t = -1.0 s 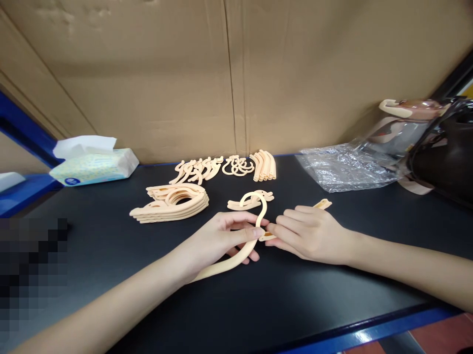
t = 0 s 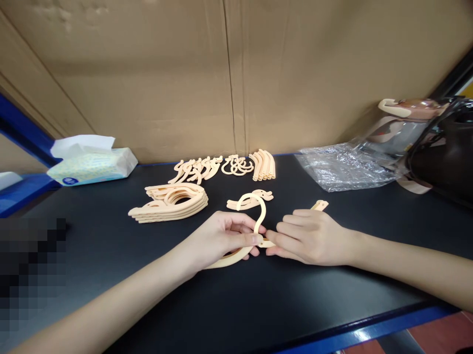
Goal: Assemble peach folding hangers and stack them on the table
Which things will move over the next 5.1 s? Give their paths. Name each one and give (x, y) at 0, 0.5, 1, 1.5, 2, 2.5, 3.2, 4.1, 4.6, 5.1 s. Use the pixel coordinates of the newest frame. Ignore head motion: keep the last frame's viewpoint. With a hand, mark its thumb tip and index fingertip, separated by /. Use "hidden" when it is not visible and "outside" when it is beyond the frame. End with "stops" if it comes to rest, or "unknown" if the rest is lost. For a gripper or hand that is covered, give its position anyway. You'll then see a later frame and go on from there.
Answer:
peach hanger arm with hook: (242, 253) (240, 250) (240, 250) (241, 252) (241, 255) (241, 255) (247, 241) (247, 241) (249, 236) (249, 237)
peach grooved hanger arm: (296, 227) (294, 220) (294, 221) (296, 222) (296, 226) (297, 229) (296, 229) (296, 228) (292, 221) (269, 205)
left hand: (269, 240)/(267, 238) (264, 229)/(270, 228) (265, 229)/(269, 230) (266, 234)/(266, 241) (270, 239)/(262, 242) (268, 241)/(257, 244) (259, 230)/(260, 254) (260, 231)/(258, 262) (264, 232)/(255, 245) (265, 233)/(255, 250)
right hand: (270, 252)/(273, 236) (268, 242)/(274, 231) (268, 241)/(269, 228) (268, 240)/(275, 231) (269, 242)/(274, 233) (267, 252)/(274, 237) (268, 247)/(274, 236) (268, 246)/(276, 237) (270, 242)/(273, 228) (268, 234)/(268, 217)

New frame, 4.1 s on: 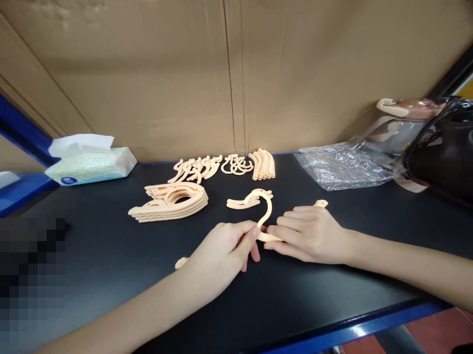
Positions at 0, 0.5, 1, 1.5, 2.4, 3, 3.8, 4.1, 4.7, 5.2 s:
peach hanger arm with hook: (247, 239) (249, 234) (249, 235) (249, 237) (250, 238) (269, 249) (280, 225) (283, 224) (281, 226) (277, 223)
peach grooved hanger arm: (295, 226) (291, 220) (268, 203) (266, 204) (264, 202) (265, 204) (272, 205) (273, 204) (272, 203) (277, 197)
left hand: (260, 229)/(258, 259) (264, 230)/(254, 243) (265, 231)/(255, 248) (269, 238)/(258, 250) (268, 240)/(257, 249) (268, 260)/(268, 254) (254, 234)/(253, 233) (255, 233)/(260, 228) (248, 219)/(251, 216) (243, 213)/(243, 213)
right hand: (268, 244)/(276, 235) (269, 240)/(272, 226) (268, 232)/(268, 216) (269, 234)/(265, 218) (270, 234)/(261, 217) (278, 216)/(272, 217) (288, 204)/(282, 210) (291, 201)/(285, 208) (282, 212)/(280, 214) (282, 226)/(279, 227)

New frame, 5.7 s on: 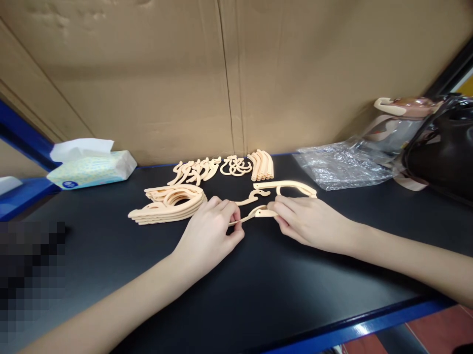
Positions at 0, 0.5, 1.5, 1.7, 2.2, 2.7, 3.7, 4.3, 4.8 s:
peach hanger arm with hook: (277, 211) (278, 209) (279, 211) (279, 212) (279, 216) (280, 221) (276, 228) stops
peach grooved hanger arm: (285, 184) (285, 179) (286, 180) (285, 180) (285, 185) (280, 187) (277, 186) (276, 189) (276, 190)
small peach hanger extension: (243, 219) (245, 214) (243, 218) (242, 233) (241, 222) (242, 224) (246, 234) stops
left hand: (235, 224)/(236, 227) (232, 223)/(245, 214) (232, 217)/(237, 218) (232, 218)/(230, 228) (252, 220)/(229, 240) (250, 222)/(237, 239) (259, 241)/(244, 242) (257, 240)/(238, 242) (255, 240)/(236, 242)
right hand: (280, 217)/(272, 214) (277, 215)/(269, 210) (277, 215)/(269, 212) (275, 217)/(270, 214) (273, 222)/(270, 217) (274, 226)/(266, 219) (272, 233)/(264, 224) (271, 234)/(263, 225) (272, 236)/(263, 228)

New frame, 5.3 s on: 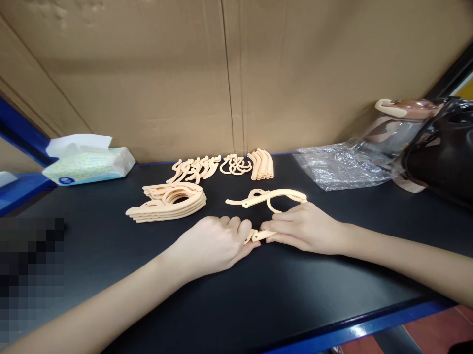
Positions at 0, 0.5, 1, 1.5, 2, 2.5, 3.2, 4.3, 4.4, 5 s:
left hand: (255, 242)/(236, 241) (256, 242)/(236, 241) (255, 240)/(243, 237) (256, 241)/(241, 241) (255, 242)/(243, 242) (252, 241)/(240, 243) (256, 244)/(241, 242) (261, 252)/(253, 234) (262, 252)/(253, 235) (258, 246)/(247, 245)

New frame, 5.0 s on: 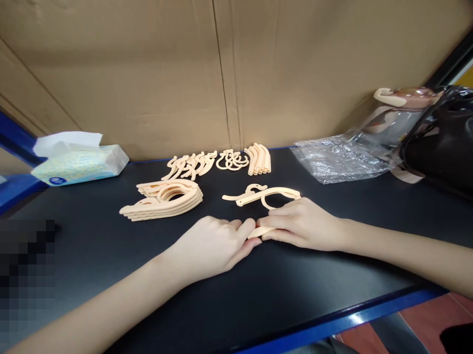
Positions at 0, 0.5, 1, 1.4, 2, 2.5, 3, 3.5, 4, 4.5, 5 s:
peach hanger arm with hook: (273, 228) (280, 223) (282, 226) (285, 228) (285, 233) (285, 233) (287, 234) (284, 235) (283, 233) (274, 223) (274, 225)
small peach hanger extension: hidden hidden hidden hidden (238, 233) (244, 231) (246, 232) (265, 221) (259, 216) (253, 210) (252, 209)
left hand: (254, 242)/(242, 241) (253, 237)/(239, 239) (246, 236)/(240, 240) (240, 237)/(249, 231) (250, 244)/(248, 248) (254, 229)/(244, 225) (267, 258)/(253, 231) (254, 258)/(266, 238) (251, 252)/(271, 244) (242, 218)/(242, 216) (243, 221)/(241, 224)
right hand: (266, 234)/(258, 229) (271, 201)/(269, 197) (272, 196)/(268, 197) (272, 194)/(272, 197) (273, 187)/(274, 187) (274, 185)/(272, 184) (275, 186)/(269, 185) (273, 188)/(268, 186) (273, 192)/(265, 188) (270, 200)/(261, 196) (270, 204)/(259, 193)

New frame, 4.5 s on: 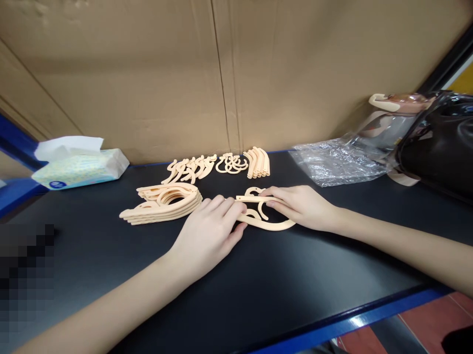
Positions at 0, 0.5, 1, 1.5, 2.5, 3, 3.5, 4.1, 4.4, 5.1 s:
peach hanger arm with hook: (273, 226) (274, 228) (264, 241) (234, 256) (229, 220) (229, 219) (229, 219) (229, 216) (234, 211) (235, 204)
peach grooved hanger arm: (267, 200) (266, 201) (266, 212) (259, 241) (245, 248) (245, 247) (242, 244) (243, 244) (247, 243) (242, 225)
small peach hanger extension: (253, 213) (252, 212) (242, 218) (243, 220) (245, 214) (245, 214) (245, 215) (243, 210) (243, 210) (245, 204)
small peach hanger extension: (246, 195) (246, 195) (246, 195) (246, 195) (245, 200) (250, 197) (258, 201) (273, 214) (271, 206) (275, 201)
left hand: (242, 221)/(242, 219) (243, 224)/(241, 227) (245, 225)/(237, 221) (241, 229)/(240, 218) (230, 221)/(234, 220) (226, 220)/(236, 216) (224, 220)/(233, 219) (223, 216)/(233, 215) (250, 238)/(248, 228) (249, 230)/(243, 232)
right hand: (270, 203)/(261, 199) (270, 207)/(259, 196) (267, 232)/(252, 217) (266, 263)/(254, 243) (269, 202)/(263, 202) (273, 203)/(262, 206) (268, 217)/(266, 215) (270, 212)/(274, 215) (270, 206)/(275, 210) (272, 203)/(275, 203)

